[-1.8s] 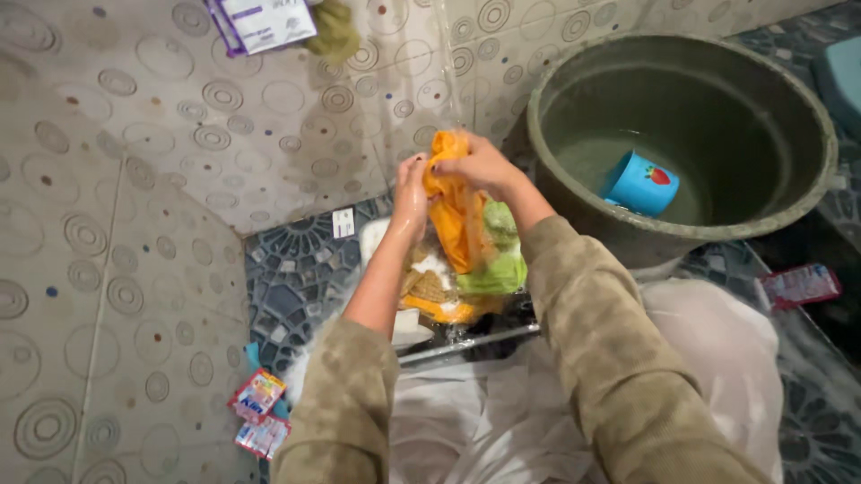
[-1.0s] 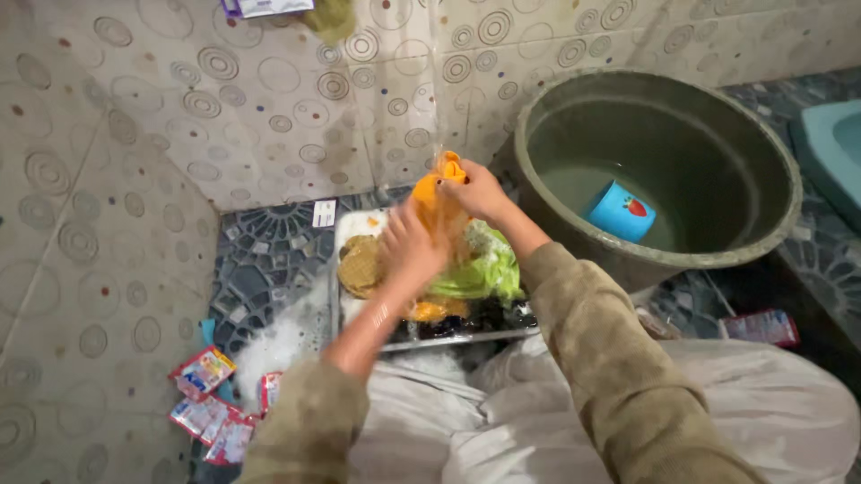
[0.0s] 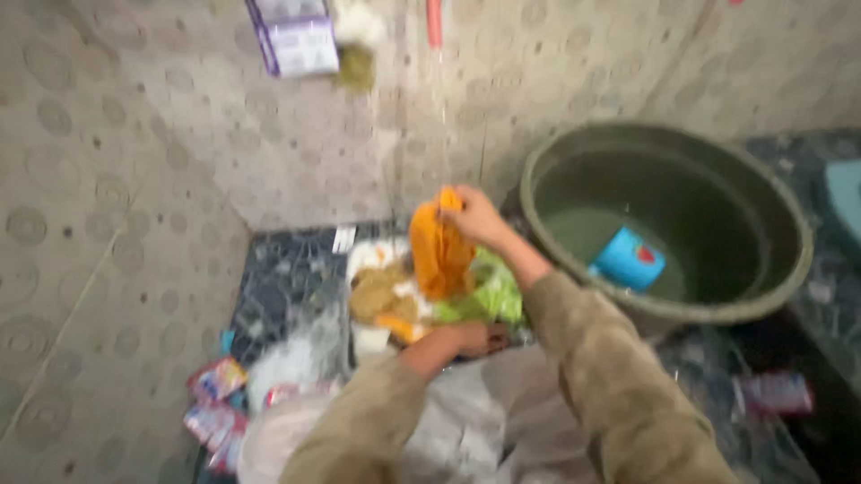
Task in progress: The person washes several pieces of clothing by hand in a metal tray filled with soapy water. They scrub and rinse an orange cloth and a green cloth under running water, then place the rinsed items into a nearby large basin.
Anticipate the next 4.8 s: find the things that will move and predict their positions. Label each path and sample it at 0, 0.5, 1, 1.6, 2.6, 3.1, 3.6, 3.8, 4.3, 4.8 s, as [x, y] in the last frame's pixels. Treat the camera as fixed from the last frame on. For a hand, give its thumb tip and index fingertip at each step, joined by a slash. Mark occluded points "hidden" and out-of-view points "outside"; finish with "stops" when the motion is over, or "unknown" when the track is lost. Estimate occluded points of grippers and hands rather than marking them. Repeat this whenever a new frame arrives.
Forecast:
orange cloth: [440, 246] [440, 195] [455, 165] [447, 177] [444, 171] [445, 193] [452, 155] [442, 172] [422, 160] [446, 173]
rectangular metal tray: [436, 298] [441, 244] stops
left hand: [501, 348]/[507, 338] [425, 158]/[439, 167] [446, 156]/[443, 161] [444, 165]/[435, 157] [439, 150]/[431, 125] [436, 179]/[444, 176] [414, 132]/[415, 122] [418, 140]/[430, 123] [398, 140]/[435, 146] [443, 170]/[427, 186]
right hand: [442, 210]/[441, 203] [419, 164]/[428, 151] [468, 112]/[464, 116] [438, 175]/[455, 141] [457, 154]/[462, 135] [459, 177]/[460, 166] [465, 128]/[463, 103] [437, 181]/[433, 159] [421, 165]/[434, 155] [477, 177]/[461, 153]

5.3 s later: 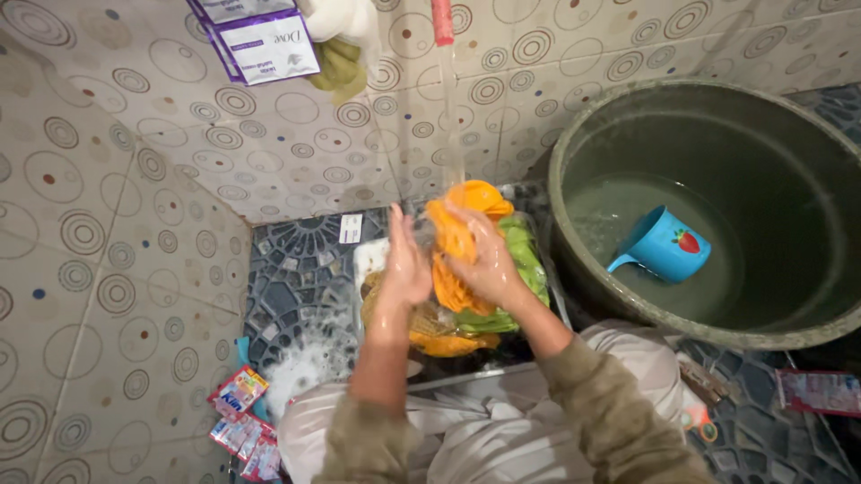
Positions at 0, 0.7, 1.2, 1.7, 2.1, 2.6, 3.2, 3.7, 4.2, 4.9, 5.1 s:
orange cloth: [463, 242] [468, 245] [470, 254] [474, 255] [470, 255] [466, 263] [464, 220] [468, 232] [459, 231] [467, 238] [460, 230]
left hand: [392, 211]/[415, 214] [439, 217]/[444, 184] [438, 205]/[442, 200] [441, 198]/[449, 190] [437, 214]/[441, 211] [472, 238]/[456, 202] [418, 193]/[399, 166] [427, 227]/[436, 231] [437, 204]/[463, 202] [467, 242]/[444, 214] [406, 208]/[452, 202]
right hand: [444, 254]/[448, 210] [472, 199]/[467, 178] [457, 186]/[459, 192] [464, 181]/[473, 188] [481, 185]/[488, 187] [470, 181]/[477, 189] [501, 188]/[492, 170] [457, 198]/[460, 179] [464, 202]/[478, 183] [479, 223]/[471, 204] [455, 252]/[459, 213]

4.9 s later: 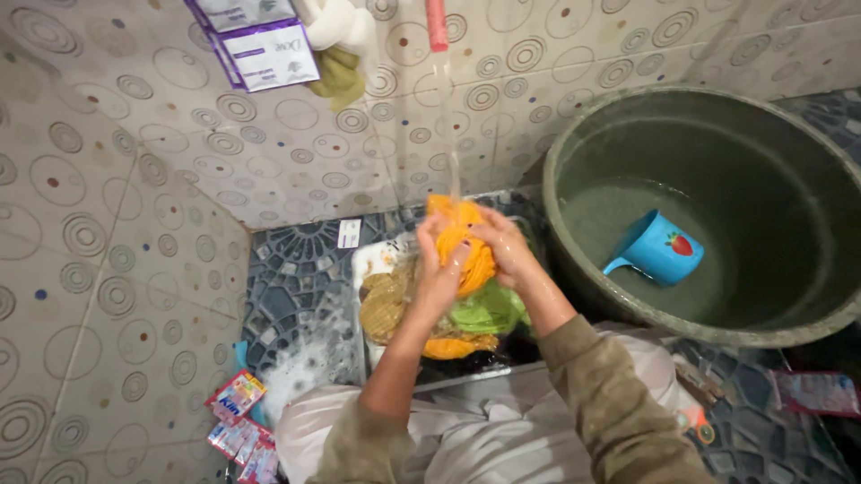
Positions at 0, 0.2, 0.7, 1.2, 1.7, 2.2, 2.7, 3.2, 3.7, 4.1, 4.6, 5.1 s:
orange cloth: [461, 242] [455, 233] [461, 263] [458, 246] [458, 265] [465, 246] [453, 263] [449, 258] [457, 263] [458, 236] [462, 251] [467, 234]
left hand: [461, 246]/[439, 218] [402, 213]/[446, 207] [448, 228]/[443, 227] [437, 227]/[436, 212] [448, 233]/[457, 232] [450, 237]/[425, 228] [428, 210]/[430, 203] [424, 193]/[434, 195] [446, 204]/[453, 210] [417, 198]/[401, 157] [433, 207]/[430, 173] [421, 207]/[421, 191]
right hand: [474, 228]/[465, 209] [450, 255]/[453, 217] [464, 260]/[461, 214] [446, 227]/[461, 197] [460, 224]/[450, 198] [489, 179]/[481, 173] [442, 250]/[442, 207] [466, 249]/[459, 235] [441, 249]/[445, 202] [456, 214]/[458, 162] [453, 218]/[462, 199] [473, 175]/[476, 172]

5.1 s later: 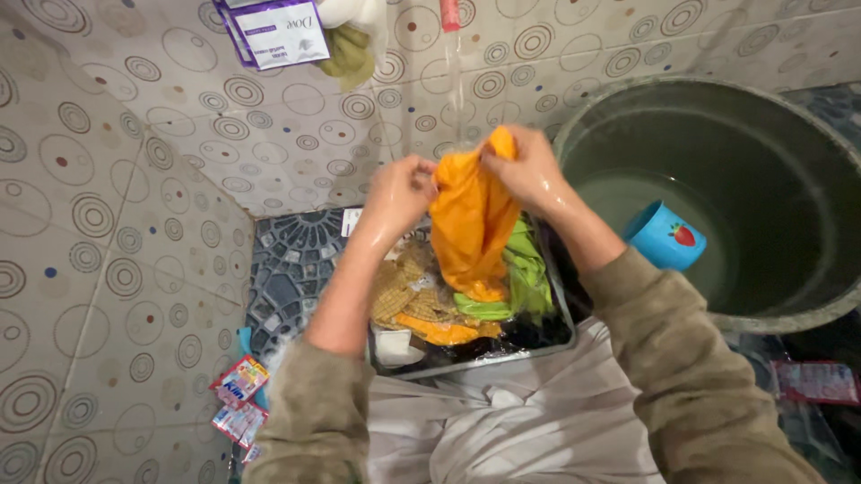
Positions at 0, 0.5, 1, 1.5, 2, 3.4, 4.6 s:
orange cloth: [475, 215] [465, 219] [483, 156] [466, 213] [441, 207] [454, 241] [457, 242]
left hand: [430, 187]/[431, 172] [432, 145]/[436, 127] [449, 205]/[455, 206] [419, 225]/[398, 213] [422, 195]/[450, 185] [439, 203]/[453, 195] [436, 192]/[445, 186]
right hand: [483, 157]/[485, 153] [438, 188]/[436, 145] [477, 84]/[486, 73] [481, 145]/[486, 125] [442, 193]/[454, 185] [451, 221]/[452, 221] [457, 227]/[463, 183]

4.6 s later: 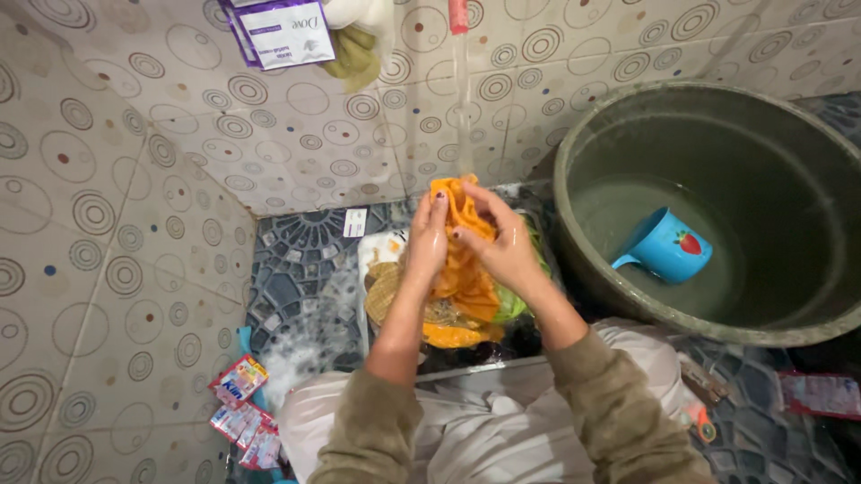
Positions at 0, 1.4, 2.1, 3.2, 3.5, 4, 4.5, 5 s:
orange cloth: [461, 249] [479, 263] [469, 262] [453, 231] [463, 227] [469, 244] [472, 237] [474, 245]
left hand: [441, 197]/[450, 191] [462, 216]/[458, 208] [457, 216]/[452, 194] [423, 202]/[471, 204] [457, 218]/[463, 209] [466, 233]/[462, 238] [453, 201]/[461, 195] [435, 190]/[437, 183]
right hand: [462, 234]/[469, 189] [482, 197]/[487, 196] [457, 236]/[457, 200] [420, 257]/[439, 240] [465, 209]/[479, 219] [476, 224]/[471, 195] [486, 226]/[477, 230] [468, 209]/[486, 187]

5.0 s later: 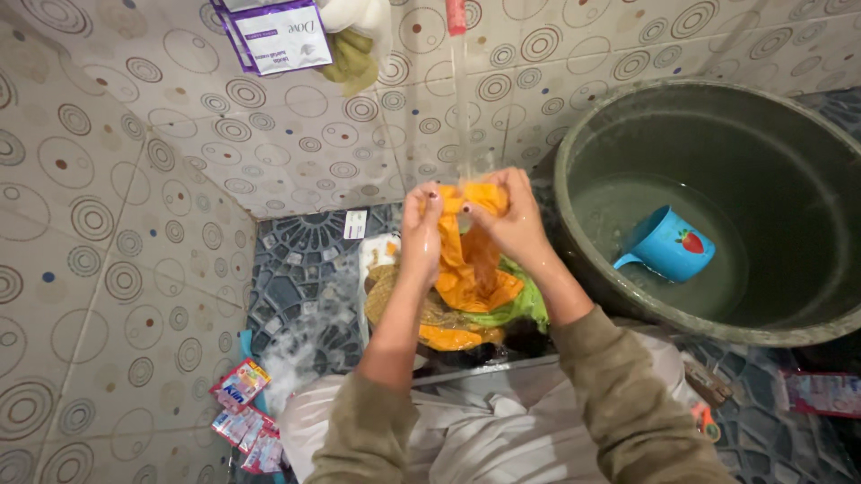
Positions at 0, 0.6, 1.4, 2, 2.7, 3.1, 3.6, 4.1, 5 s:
orange cloth: [474, 246] [481, 252] [470, 237] [462, 255] [468, 210] [451, 230] [470, 222] [470, 224] [468, 242]
left hand: [434, 192]/[436, 185] [446, 211]/[450, 198] [473, 220]/[458, 211] [443, 205]/[449, 203] [396, 229]/[456, 215] [441, 205]/[437, 194] [434, 209]/[436, 201] [484, 200]/[481, 204] [454, 197]/[456, 200]
right hand: [467, 210]/[485, 189] [466, 217]/[482, 164] [492, 211]/[493, 211] [463, 261]/[453, 256] [497, 199]/[488, 169] [498, 265]/[491, 248] [506, 213]/[518, 194] [473, 297]/[463, 282] [473, 272]/[461, 246]

